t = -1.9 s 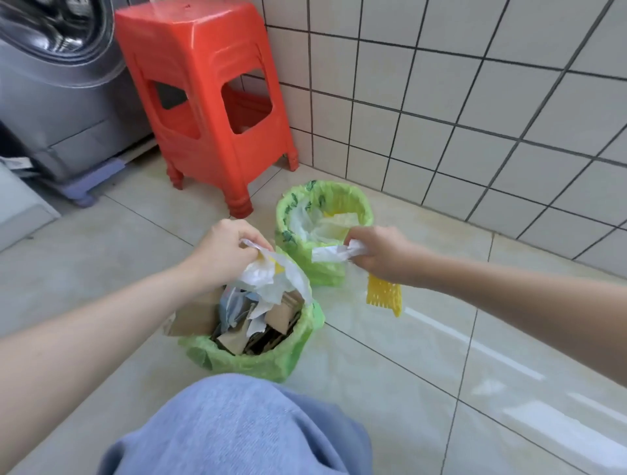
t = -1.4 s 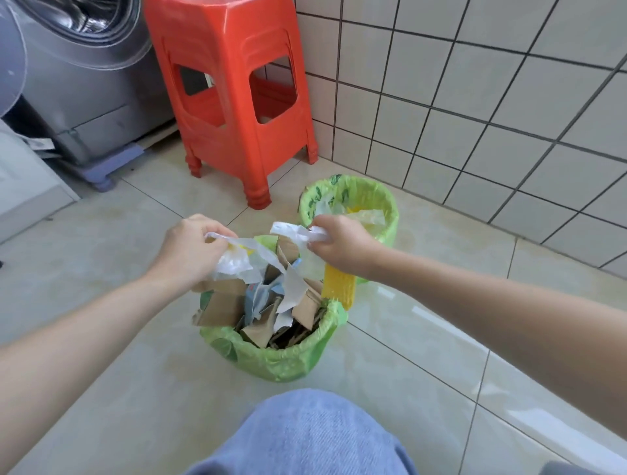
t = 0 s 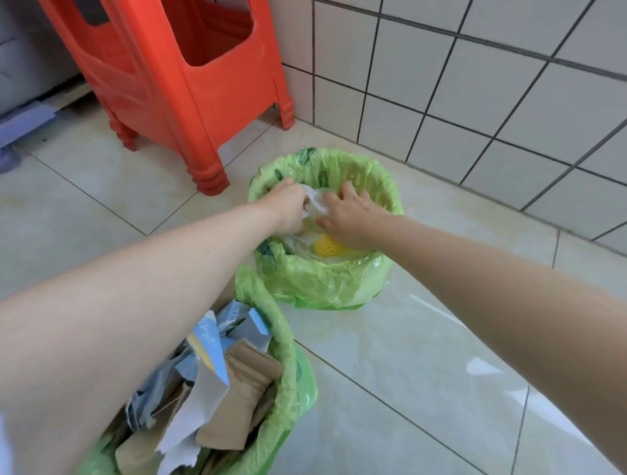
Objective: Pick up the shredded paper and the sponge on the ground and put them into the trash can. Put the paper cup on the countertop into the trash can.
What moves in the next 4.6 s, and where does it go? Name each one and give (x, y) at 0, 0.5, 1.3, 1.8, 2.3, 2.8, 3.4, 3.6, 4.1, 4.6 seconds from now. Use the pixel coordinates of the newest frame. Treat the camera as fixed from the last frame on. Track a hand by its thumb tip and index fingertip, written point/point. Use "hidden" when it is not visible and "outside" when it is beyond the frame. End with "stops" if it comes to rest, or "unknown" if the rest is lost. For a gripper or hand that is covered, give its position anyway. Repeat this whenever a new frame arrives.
crumpled white paper with yellow scrap: (308, 208) (314, 233) (295, 218) stops
yellow sponge with white paper scrap: (329, 243) (335, 254) (338, 231) stops
left hand: (302, 224)/(304, 205) (306, 237)/(308, 228) (222, 128)/(240, 139) unknown
right hand: (320, 215)/(328, 198) (331, 231)/(330, 215) (361, 108)/(346, 98) unknown

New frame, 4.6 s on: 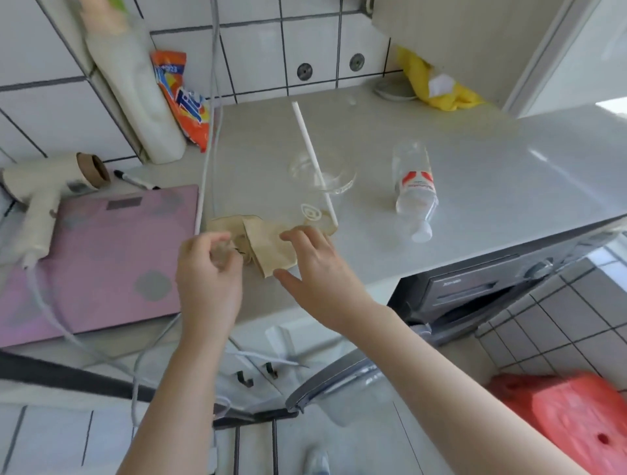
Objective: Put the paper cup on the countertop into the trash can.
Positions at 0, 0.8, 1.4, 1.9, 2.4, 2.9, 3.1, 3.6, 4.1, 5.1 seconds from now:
crumpled brown paper cup: (227, 235) (236, 229) (278, 241) (428, 283) (528, 415) outside outside outside outside outside
flattened brown paper cup: (271, 244) (267, 242) (350, 247) (504, 330) outside outside outside outside outside outside
left hand: (233, 249)/(231, 234) (241, 232)/(221, 209) (296, 251)/(244, 214) (443, 297)/(424, 294) (535, 433)/(533, 415) outside outside outside outside outside
right hand: (278, 270)/(284, 235) (288, 260)/(275, 242) (354, 258)/(352, 260) (492, 339)/(493, 334) outside outside outside outside outside outside

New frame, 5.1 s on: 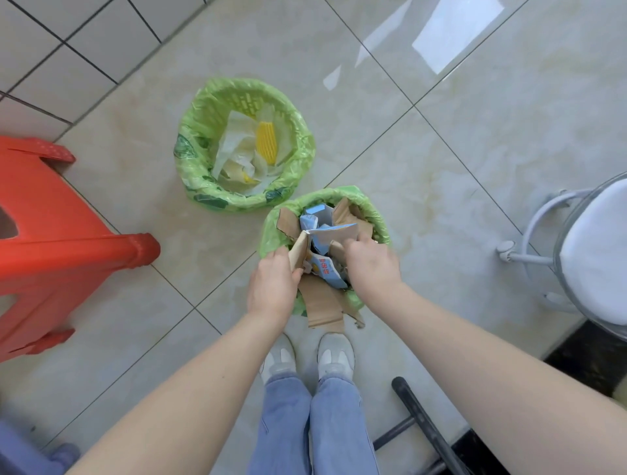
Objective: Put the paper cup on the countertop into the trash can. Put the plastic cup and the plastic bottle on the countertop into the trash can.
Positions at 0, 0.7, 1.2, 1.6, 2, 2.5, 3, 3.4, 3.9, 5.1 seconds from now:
crumpled brown paper cup: (299, 251) (287, 262) stops
flattened brown paper cup: (342, 252) (351, 264) (351, 264) hidden hidden hidden hidden hidden hidden hidden
left hand: (297, 265)/(284, 263) (296, 281)/(270, 250) (192, 309)/(200, 287) unknown
right hand: (366, 261)/(355, 250) (373, 262)/(376, 243) (370, 304)/(361, 273) unknown

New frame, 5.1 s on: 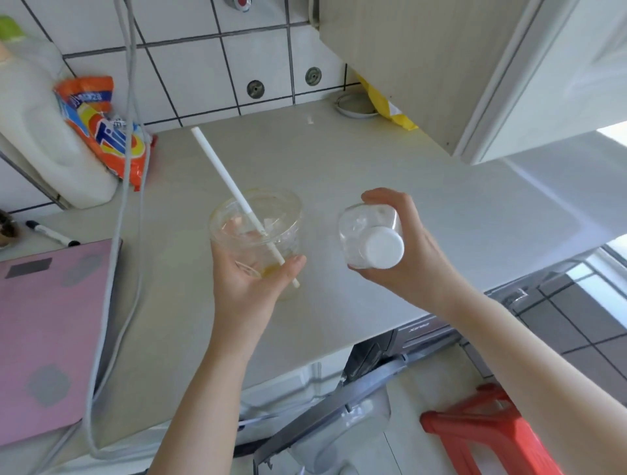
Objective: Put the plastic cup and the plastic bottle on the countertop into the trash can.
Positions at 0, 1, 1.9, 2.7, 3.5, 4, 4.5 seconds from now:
clear plastic cup with straw: (260, 240) outside outside outside outside outside outside
clear plastic bottle with red label: (368, 236) outside hidden outside outside outside outside
left hand: (300, 262)/(258, 220) outside unknown
right hand: (350, 271)/(369, 197) outside unknown

